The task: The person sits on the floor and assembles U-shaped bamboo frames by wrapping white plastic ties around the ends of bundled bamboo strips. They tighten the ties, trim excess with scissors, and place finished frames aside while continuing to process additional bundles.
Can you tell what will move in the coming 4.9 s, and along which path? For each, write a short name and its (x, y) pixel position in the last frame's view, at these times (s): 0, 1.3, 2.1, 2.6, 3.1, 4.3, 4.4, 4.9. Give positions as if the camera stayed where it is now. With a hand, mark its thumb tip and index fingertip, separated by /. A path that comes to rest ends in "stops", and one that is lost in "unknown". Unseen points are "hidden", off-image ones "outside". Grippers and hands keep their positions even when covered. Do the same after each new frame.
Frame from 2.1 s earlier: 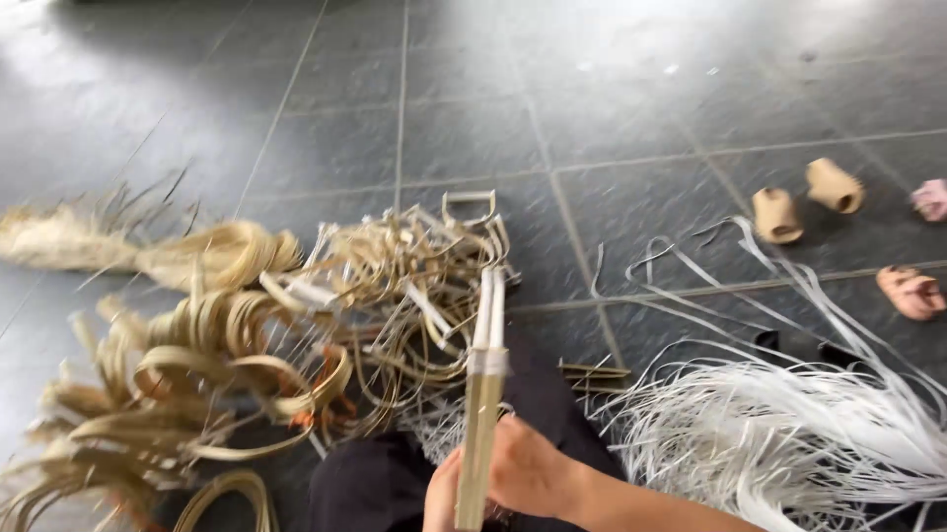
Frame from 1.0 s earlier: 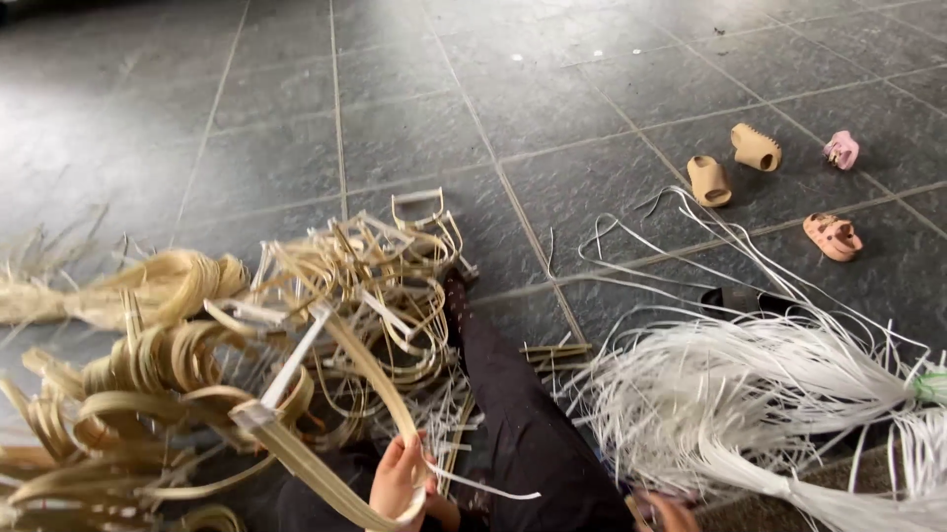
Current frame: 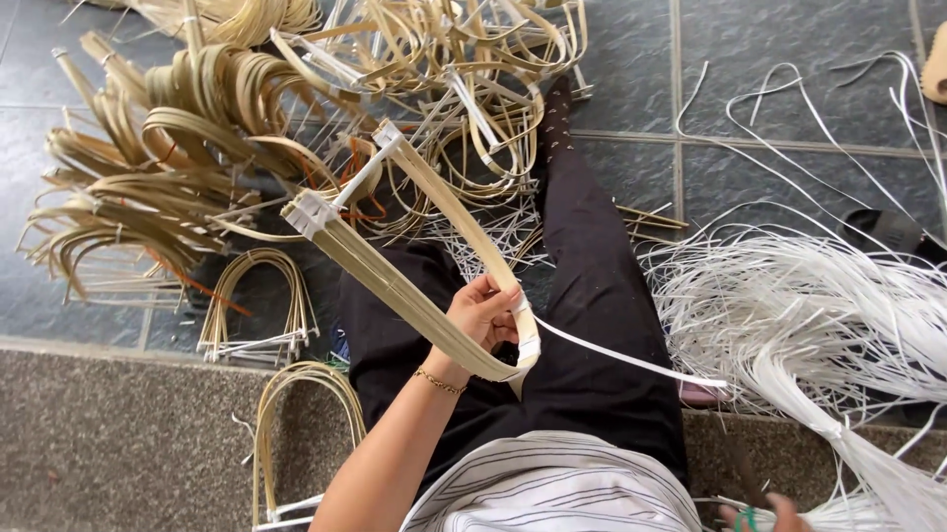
thick bamboo U-frame wrapped with white ties: (414, 259) (407, 85) stops
yellowish bamboo U-frame with white crossbar: (308, 443) (308, 443) (321, 437) (288, 429) (444, 347) (487, 329) (487, 327) (493, 320)
pale bamboo U-frame with white crossbar: hidden hidden (329, 433) (301, 425) (450, 351) (489, 333) (489, 331) (508, 370)
left hand: (514, 285)/(513, 289) (286, 306)/(292, 302) (267, 451)/(267, 457) (239, 445)/(243, 449) (378, 352)/(375, 354) (426, 337)/(411, 319) (425, 336)/(409, 316) (470, 339)/(456, 298)

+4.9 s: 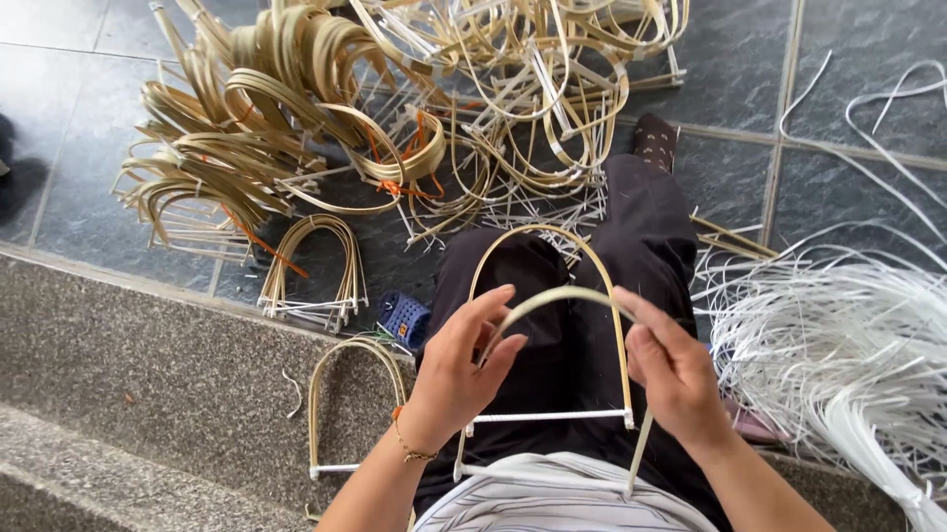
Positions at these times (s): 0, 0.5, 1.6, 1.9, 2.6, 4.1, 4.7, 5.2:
pale bamboo U-frame with white crossbar: (555, 377) (554, 399) (542, 334) (540, 331) (540, 324) (579, 327) (587, 378) (604, 375)
left hand: (519, 340)/(509, 295) (516, 378)/(550, 348) (473, 316)/(460, 285) (472, 316)/(462, 285) (471, 310)/(461, 279) (499, 308)/(496, 280) (517, 326)/(524, 297) (524, 323)/(531, 293)
right hand: (634, 336)/(617, 298) (629, 356)/(609, 330) (609, 340)/(617, 302) (609, 349)/(615, 310) (608, 349)/(616, 308) (638, 297)/(624, 251) (624, 305)/(599, 283) (649, 299)/(631, 265)

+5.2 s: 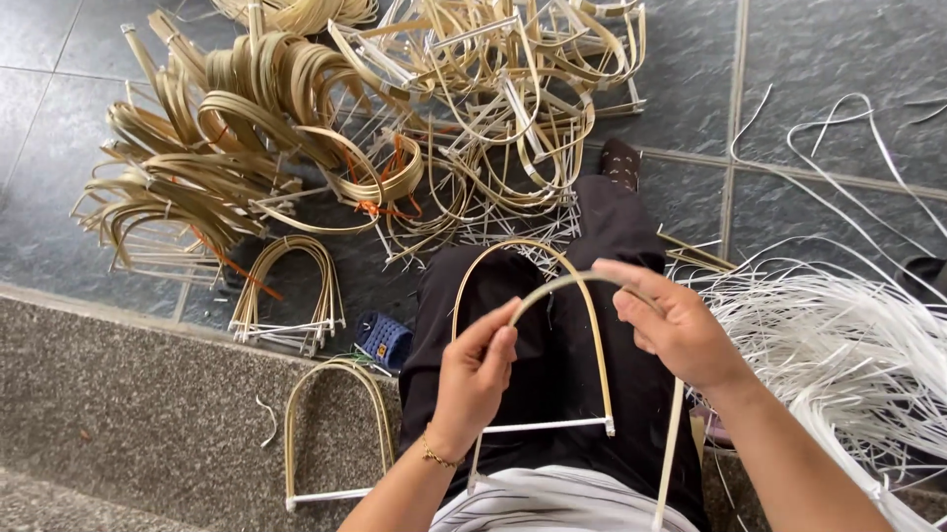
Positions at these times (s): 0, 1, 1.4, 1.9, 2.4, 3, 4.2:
yellowish bamboo U-frame with white crossbar: (530, 340) (520, 342) (525, 335) (523, 331) (525, 329) (526, 337) (584, 318)
pale bamboo U-frame with white crossbar: (580, 377) (521, 345) (524, 336) (523, 331) (525, 328) (529, 335) (583, 319)
left hand: (504, 330)/(511, 302) (457, 321)/(449, 289) (456, 317)/(450, 284) (450, 311)/(447, 282) (450, 311)/(446, 282) (460, 316)/(451, 284) (510, 323)/(515, 297)
right hand: (619, 303)/(601, 273) (591, 347)/(590, 313) (593, 343)/(591, 307) (589, 347)/(593, 307) (595, 350)/(588, 326) (606, 357)/(602, 331) (649, 346)/(653, 321)

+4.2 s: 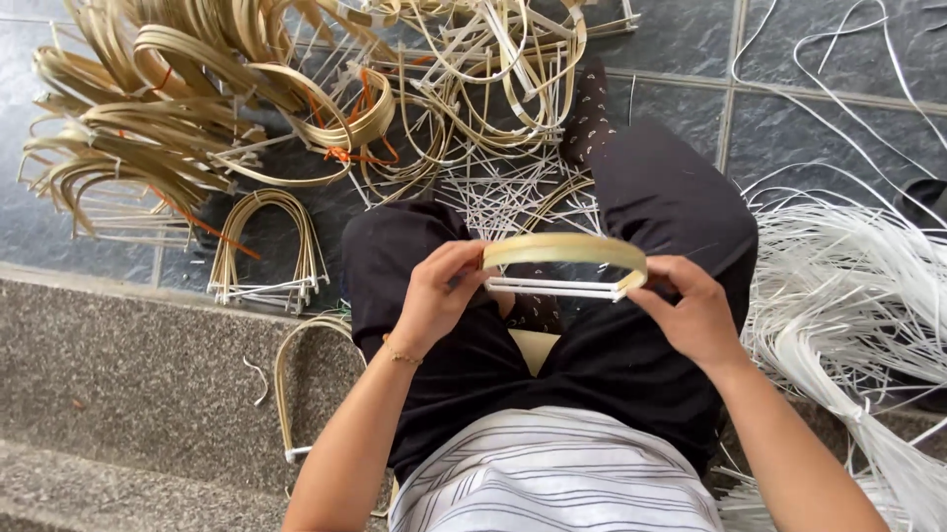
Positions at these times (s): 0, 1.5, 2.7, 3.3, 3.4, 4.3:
yellowish bamboo U-frame with white crossbar: (562, 263) (580, 298) (579, 229) (586, 181) (626, 135) (491, 285)
pale bamboo U-frame with white crossbar: (562, 266) (582, 302) (557, 241) (426, 244) (200, 280) (333, 418)
thin bamboo U-frame with white crossbar: (323, 387) (323, 387) (519, 242) (466, 188) (299, 205) (334, 420)
left hand: (487, 273)/(491, 245) (499, 295)/(498, 258) (559, 248)/(569, 228) (451, 267)/(463, 252) (289, 312)/(303, 290) (390, 277)/(313, 242)
right hand: (631, 291)/(635, 265) (629, 317)/(628, 288) (584, 281)/(565, 281) (576, 271)/(559, 258) (596, 245)/(579, 236) (533, 249)/(560, 264)

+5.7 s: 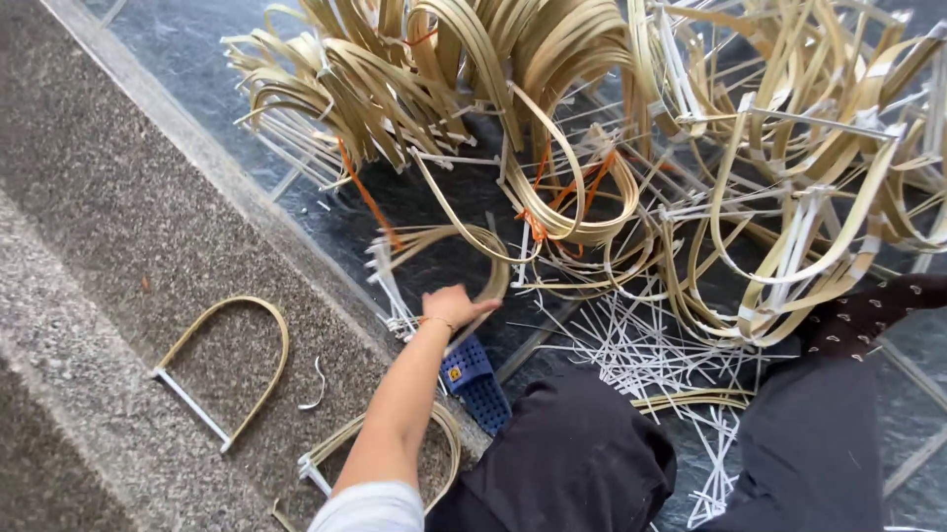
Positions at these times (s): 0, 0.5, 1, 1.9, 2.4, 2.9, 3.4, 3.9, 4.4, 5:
small bundle of bamboo U-frames: (436, 278) (425, 302) (435, 332) outside outside outside outside outside outside outside
left hand: (493, 304)/(457, 292) (502, 281)/(499, 287) (432, 313)/(436, 320) outside outside outside outside outside outside outside

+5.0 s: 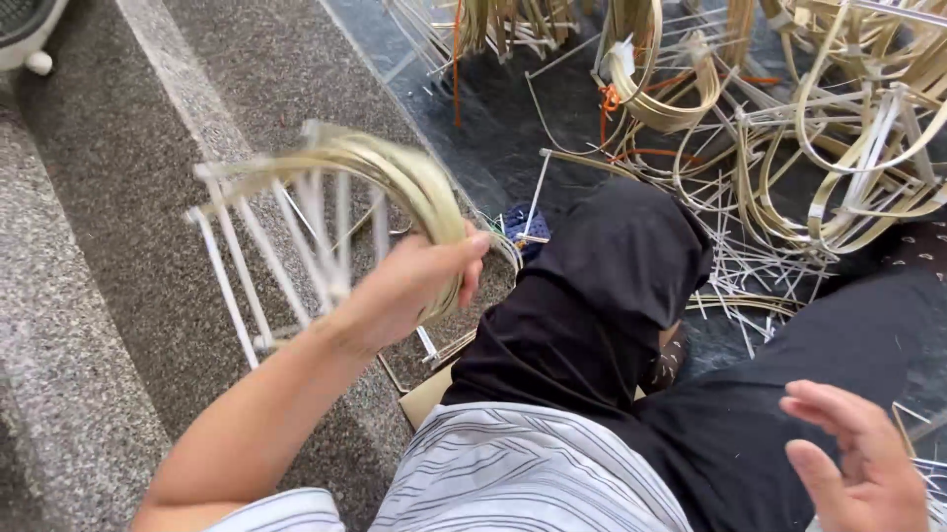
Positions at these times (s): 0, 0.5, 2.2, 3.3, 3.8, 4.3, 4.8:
small bundle of bamboo U-frames: (340, 222) (438, 303) (439, 295) stops
loose bunch of bamboo U-frames: (489, 19) (489, 19) (489, 19) (479, 149) (470, 108) (481, 143) (481, 143)
pair of bamboo U-frames with white ties: hidden hidden (658, 183) (658, 183) (658, 183) (638, 230) (804, 185)
bamboo bundle tied with orange string: (663, 81) (663, 81) (663, 88) (674, 100) stops
left hand: (483, 243)/(480, 261) (516, 277)/(504, 274) (561, 226)/(571, 219) (435, 107)/(448, 104) (570, 164)/(548, 118) (611, 301)/(610, 299) (684, 293)/(689, 292)
right hand: (796, 447)/(819, 393) (798, 468)/(791, 444) unknown

